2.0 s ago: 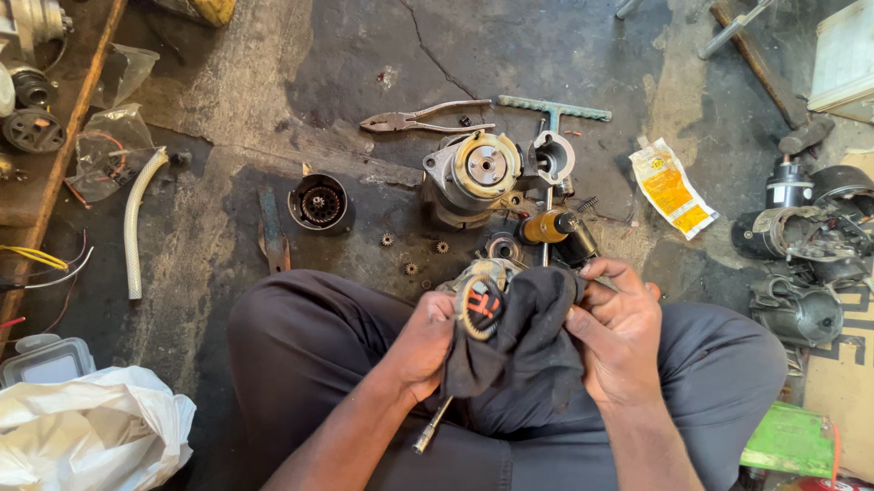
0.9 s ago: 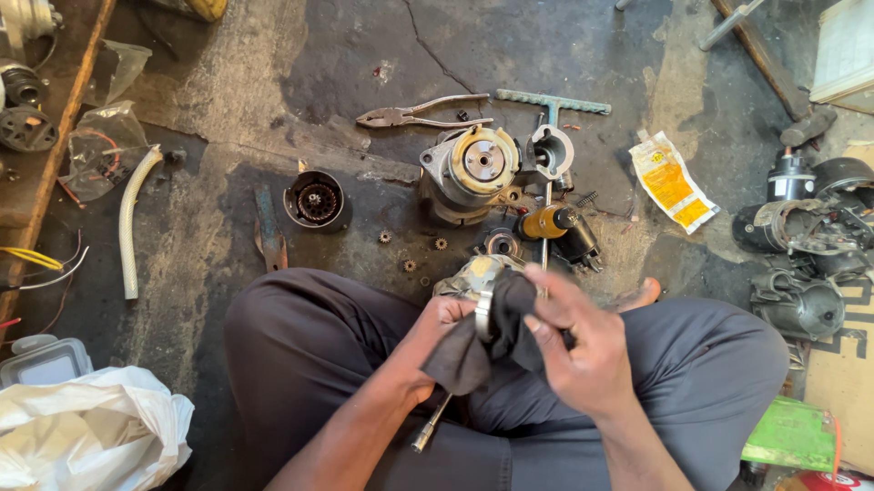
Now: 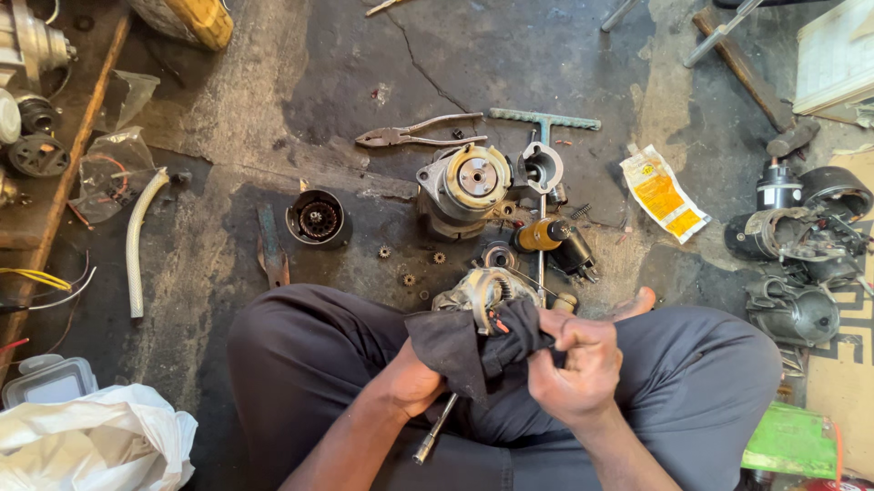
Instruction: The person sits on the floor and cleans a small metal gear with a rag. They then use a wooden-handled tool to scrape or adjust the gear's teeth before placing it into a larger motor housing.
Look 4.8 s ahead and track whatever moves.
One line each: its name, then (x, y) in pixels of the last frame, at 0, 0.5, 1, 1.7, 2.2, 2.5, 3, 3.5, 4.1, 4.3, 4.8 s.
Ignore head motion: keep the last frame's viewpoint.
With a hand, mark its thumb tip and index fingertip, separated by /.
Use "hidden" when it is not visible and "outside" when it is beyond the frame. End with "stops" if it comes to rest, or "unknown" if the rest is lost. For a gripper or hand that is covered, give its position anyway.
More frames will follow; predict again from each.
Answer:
small metal ring gear: (483, 304) (484, 311) (485, 319) (476, 314) (500, 337) (500, 340) (446, 307) (459, 329) (450, 337) (449, 338) (459, 332)
black rag: (478, 344) (473, 346) (505, 352) (530, 354) (478, 343) (503, 347) (487, 319) (467, 258) stops
wooden-handled scraping tool: (563, 303) (563, 303) (563, 303) (563, 303) (563, 303) (563, 303) (563, 303) (563, 303) (546, 332) (570, 375) (633, 418)
left hand: (472, 337)/(483, 328) (477, 353)/(474, 355) (494, 368)/(504, 286) (497, 360)/(481, 273) (513, 380)/(483, 290) (519, 388)/(470, 282) (473, 350)/(421, 259) (480, 383)/(452, 286) (452, 395)/(452, 289) (454, 395)/(453, 293) (470, 386)/(462, 292)
right hand: (542, 338)/(566, 332) (508, 357)/(549, 327) (512, 366)/(555, 353) (563, 363)/(561, 318) (517, 363)/(526, 320) (527, 366)/(558, 364) (472, 393)/(476, 360) (578, 311)/(580, 299) (566, 327)/(571, 319) (597, 342)/(610, 308) (592, 371)/(577, 350)

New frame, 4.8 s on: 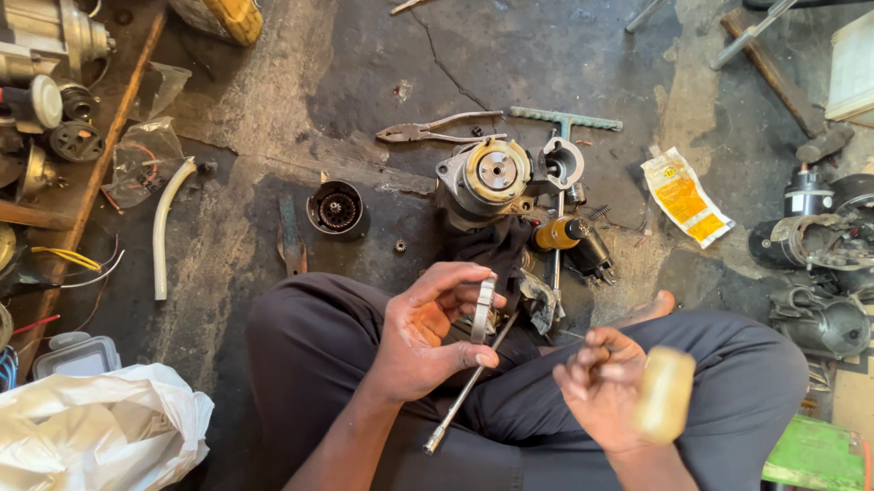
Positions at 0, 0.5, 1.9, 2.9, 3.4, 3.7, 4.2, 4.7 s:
small metal ring gear: (483, 311) (491, 311) (468, 298) (471, 305) (468, 295) (482, 302) (494, 311) (469, 293)
wooden-handled scraping tool: (658, 393) (655, 390) (642, 318) (608, 326) (564, 384) (545, 386) (519, 389) (575, 304)
left hand: (494, 363)/(486, 274) (503, 360)/(491, 273) (489, 341)/(472, 264) (467, 348)/(478, 265) (452, 317)/(476, 264) (478, 331)/(486, 270) (506, 354)/(492, 276) (482, 321)/(464, 258)
right hand: (613, 361)/(597, 341) (566, 341)/(579, 335) (565, 299)/(564, 289) (573, 306)/(587, 290) (554, 334)/(562, 328) (535, 335)/(541, 326) (517, 337)/(525, 326) (541, 296)/(543, 286)

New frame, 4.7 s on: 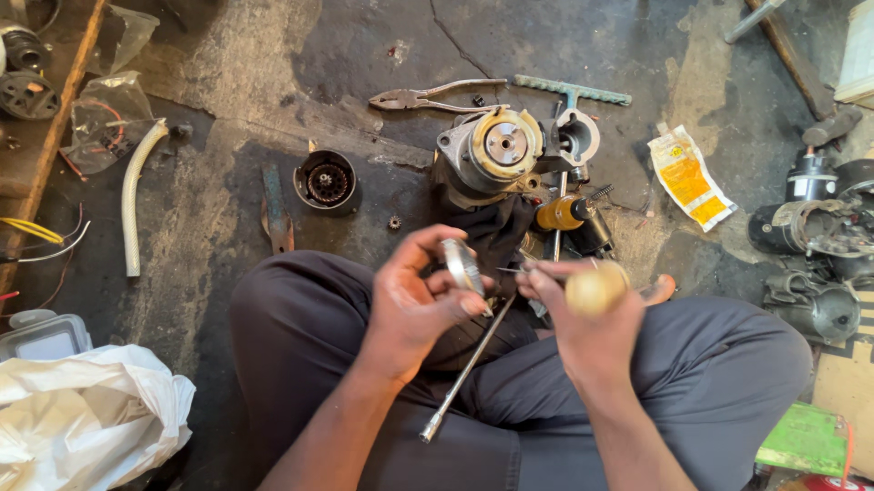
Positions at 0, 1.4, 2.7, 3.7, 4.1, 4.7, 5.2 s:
wooden-handled scraping tool: (591, 288) (585, 261) (543, 336) (580, 292) (569, 326) (571, 317) (528, 272)
left hand: (479, 302)/(460, 235) (455, 292)/(454, 231) (494, 321)/(467, 243) (474, 290)/(458, 233) (486, 304)/(461, 239) (492, 309)/(466, 240) (484, 303)/(462, 236)
right hand: (538, 277)/(540, 266) (538, 264)/(544, 257) (509, 300)/(526, 293) (532, 288)/(537, 280) (511, 305)/(522, 294) (519, 296)/(531, 287) (508, 285)/(510, 273)

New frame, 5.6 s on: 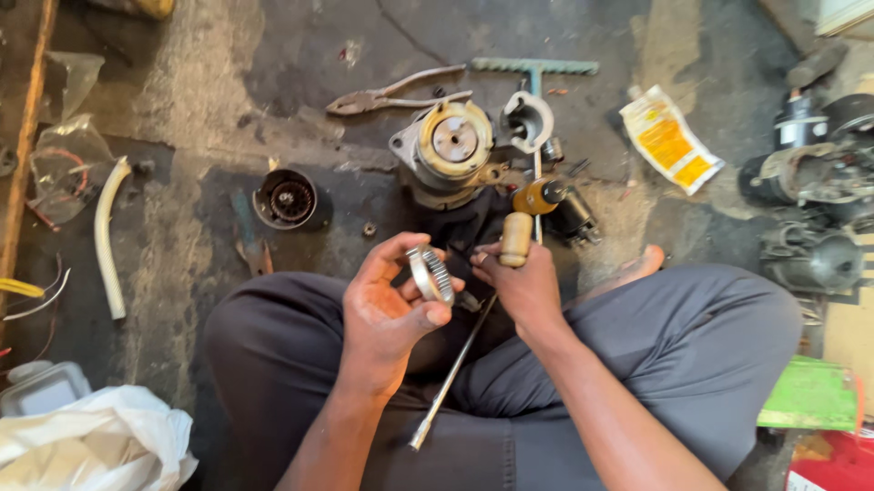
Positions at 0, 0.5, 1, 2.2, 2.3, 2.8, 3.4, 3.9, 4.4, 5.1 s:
wooden-handled scraping tool: (515, 243) (595, 267) (555, 314) (531, 327) (527, 329) (524, 245) (560, 254) (538, 305) (529, 308) (527, 318)
left hand: (443, 313)/(423, 240) (452, 317)/(429, 241) (464, 317)/(434, 242) (467, 322)/(435, 244) (465, 319)/(435, 243) (415, 290)/(427, 246) (417, 281)/(410, 230) (454, 301)/(430, 238) (472, 316)/(435, 237) (465, 314)/(436, 238)
right hand: (478, 254)/(478, 249) (533, 263)/(541, 259) (490, 304)/(503, 295) (478, 303)/(493, 296) (482, 302)/(495, 293) (485, 252)/(482, 249) (512, 255)/(511, 251) (484, 296)/(489, 287) (482, 292)/(490, 282) (481, 301)/(491, 289)

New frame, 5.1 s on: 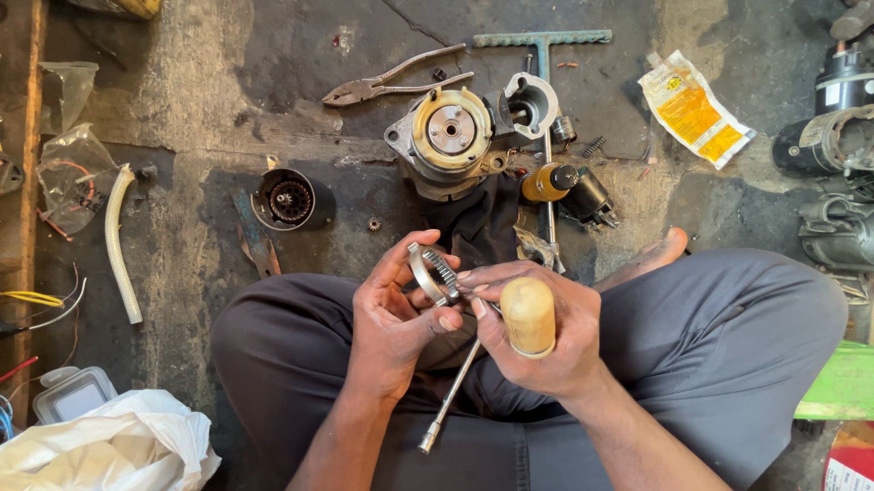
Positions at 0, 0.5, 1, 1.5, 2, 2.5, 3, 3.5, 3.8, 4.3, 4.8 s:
small metal ring gear: (433, 276) (434, 275) (432, 273) (434, 275) (434, 276) (416, 278) (413, 277) (422, 272) (428, 277) stops
wooden-handled scraping tool: (529, 322) (527, 325) (532, 329) (536, 328) (527, 327) (537, 238) (562, 251) (513, 326) (506, 327) (518, 324) (536, 326)
left hand: (461, 319)/(433, 234) (462, 319)/(436, 235) (428, 305)/(438, 239) (432, 306)/(441, 239) (425, 304)/(442, 243) (377, 277)/(435, 254) (393, 265)/(432, 256) (414, 270)/(436, 250) (426, 281)/(441, 252) (447, 304)/(444, 245) (422, 299)/(448, 249)
right hand: (478, 304)/(489, 292) (477, 305)/(489, 295) (483, 312)/(491, 302) (488, 304)/(499, 296) (486, 303)/(497, 292) (495, 251)/(493, 250) (517, 251)/(522, 244) (468, 311)/(478, 300) (468, 315)/(480, 301) (476, 305)/(491, 299) (489, 302)/(502, 298)

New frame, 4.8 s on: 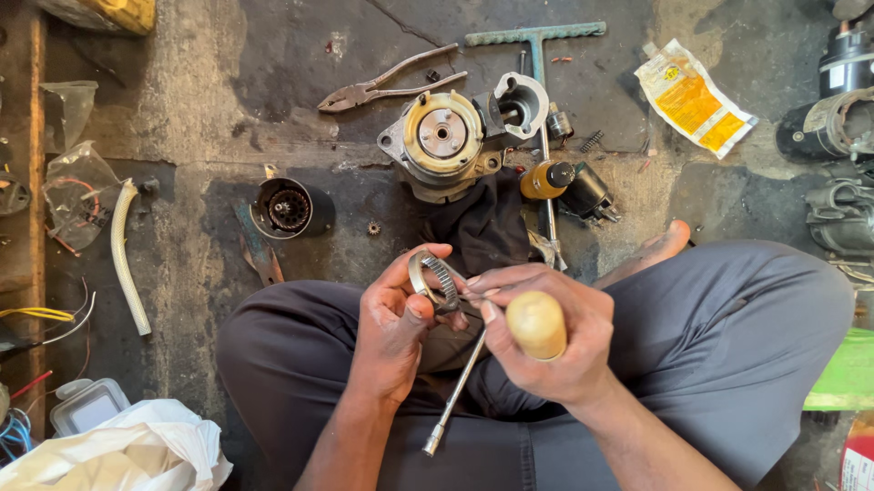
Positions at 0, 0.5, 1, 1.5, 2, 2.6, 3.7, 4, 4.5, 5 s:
small metal ring gear: (433, 281) (434, 280) (435, 279) (436, 280) (438, 283) (436, 284) (401, 278) (402, 278) (418, 273) (432, 279)
wooden-handled scraping tool: (537, 329) (520, 326) (517, 322) (525, 317) (524, 318) (531, 308) (498, 251) (505, 256) (548, 296) (519, 307)
left hand: (420, 304)/(448, 252) (418, 302)/(445, 251) (418, 304)/(447, 251) (410, 299)/(448, 255) (413, 298)/(454, 263) (407, 293)/(451, 270) (342, 266)/(428, 267) (351, 256)/(431, 263) (395, 262)/(430, 262) (406, 266)/(439, 270)
right hand: (489, 305)/(502, 300) (479, 307)/(495, 299) (478, 308)/(488, 297) (485, 303)/(494, 294) (481, 302)/(483, 293) (485, 293)/(489, 285) (476, 269)/(489, 259) (477, 273)/(500, 278) (495, 296)/(502, 289) (473, 305)/(478, 299)

